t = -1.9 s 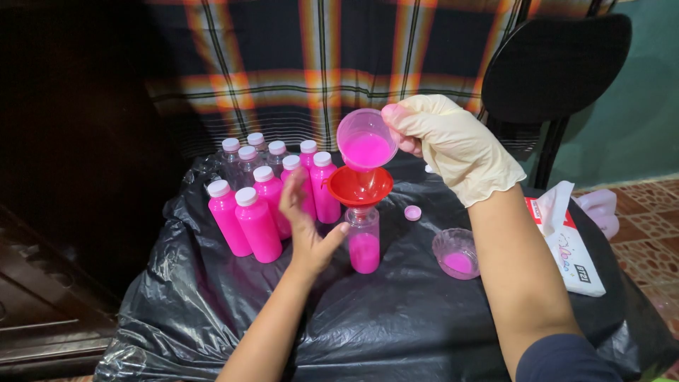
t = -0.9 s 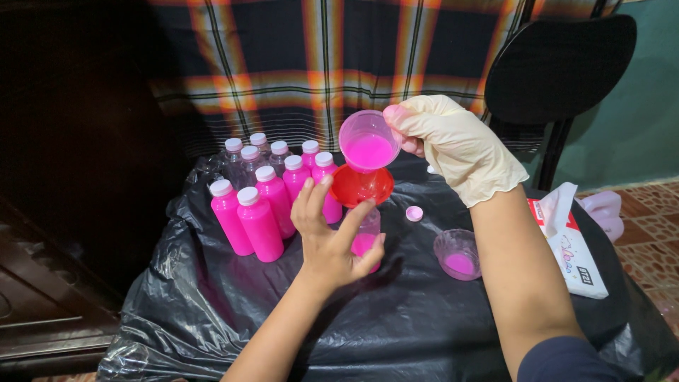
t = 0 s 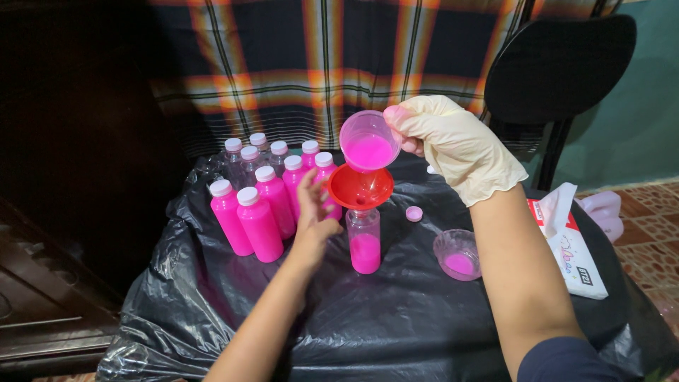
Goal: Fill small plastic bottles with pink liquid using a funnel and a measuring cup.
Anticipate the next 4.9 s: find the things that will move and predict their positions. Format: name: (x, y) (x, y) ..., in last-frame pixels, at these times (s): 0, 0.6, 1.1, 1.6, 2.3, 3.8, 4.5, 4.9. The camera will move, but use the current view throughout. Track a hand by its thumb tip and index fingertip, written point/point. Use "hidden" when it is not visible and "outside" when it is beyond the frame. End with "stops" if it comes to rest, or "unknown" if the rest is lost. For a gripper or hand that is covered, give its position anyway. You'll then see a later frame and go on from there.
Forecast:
clear plastic measuring cup: (369, 140) (370, 138) (373, 137) (369, 138) (363, 144) (357, 147) stops
left hand: (340, 230)/(314, 167) (368, 262)/(375, 220) (373, 268)/(373, 232) (374, 265)/(368, 228) stops
right hand: (384, 115)/(393, 129) (384, 113)/(391, 125) (389, 111)/(393, 123) (384, 115)/(389, 125) (375, 121)/(379, 132) (365, 121)/(370, 135) stops

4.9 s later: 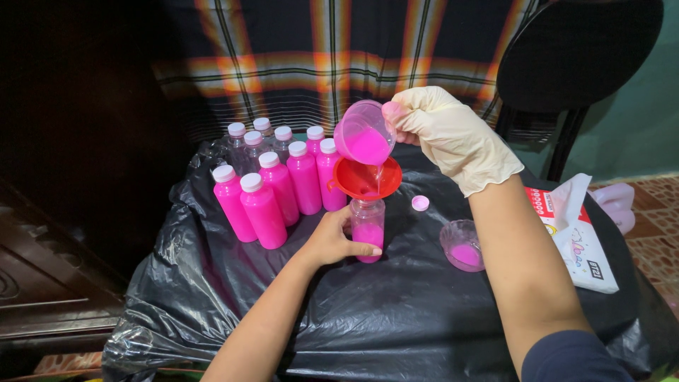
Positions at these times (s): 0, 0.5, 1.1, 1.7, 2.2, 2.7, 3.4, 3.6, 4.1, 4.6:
right hand: (376, 104)/(381, 120) (377, 104)/(384, 120) (378, 103)/(385, 121) (380, 104)/(385, 121) (378, 106)/(385, 122) (382, 104)/(388, 118) stops

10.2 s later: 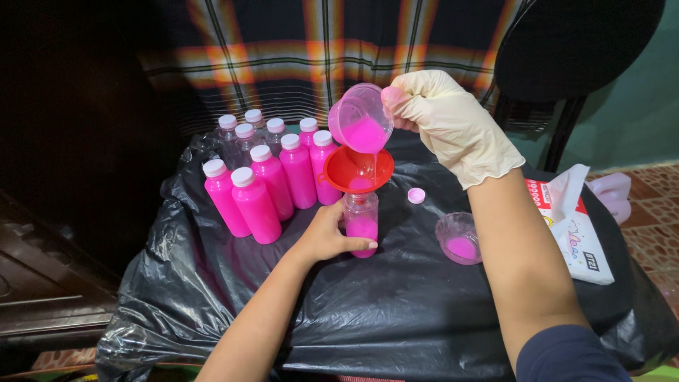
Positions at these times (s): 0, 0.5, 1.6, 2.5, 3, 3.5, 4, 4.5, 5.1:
left hand: (374, 248)/(368, 207) (374, 246)/(369, 205) (374, 246)/(370, 205) (374, 246)/(371, 203) (362, 209)/(360, 178) (362, 200)/(364, 185) (363, 199)/(366, 185) (360, 198)/(364, 176) (360, 197)/(363, 172)

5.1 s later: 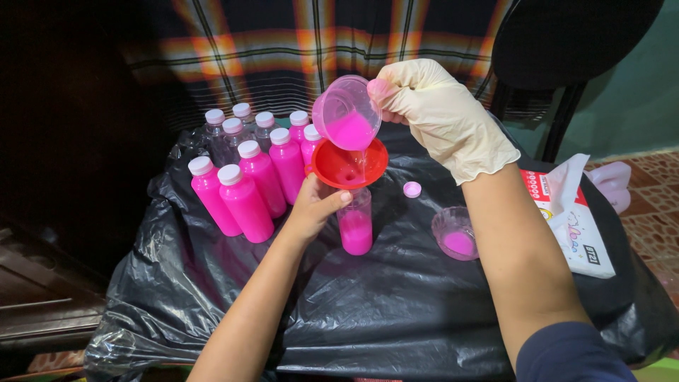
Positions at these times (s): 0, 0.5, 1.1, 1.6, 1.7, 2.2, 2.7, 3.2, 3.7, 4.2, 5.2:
left hand: (350, 194)/(354, 167) (351, 193)/(354, 172) (351, 202)/(352, 173) (363, 223)/(340, 167) (364, 224)/(339, 165) (355, 219)/(331, 162) (364, 223)/(342, 168) (364, 226)/(335, 164) (363, 226)/(333, 163) (363, 226)/(334, 164) (364, 234)/(348, 174)

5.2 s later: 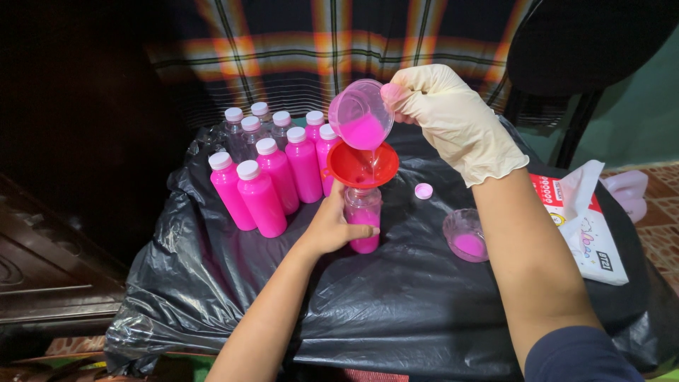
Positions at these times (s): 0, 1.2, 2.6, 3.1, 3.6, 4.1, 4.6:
left hand: (377, 232)/(363, 173) (365, 209)/(357, 171) (366, 190)/(365, 179) (365, 190)/(365, 176) (366, 188)/(365, 176) (371, 199)/(371, 176) (362, 203)/(355, 171)

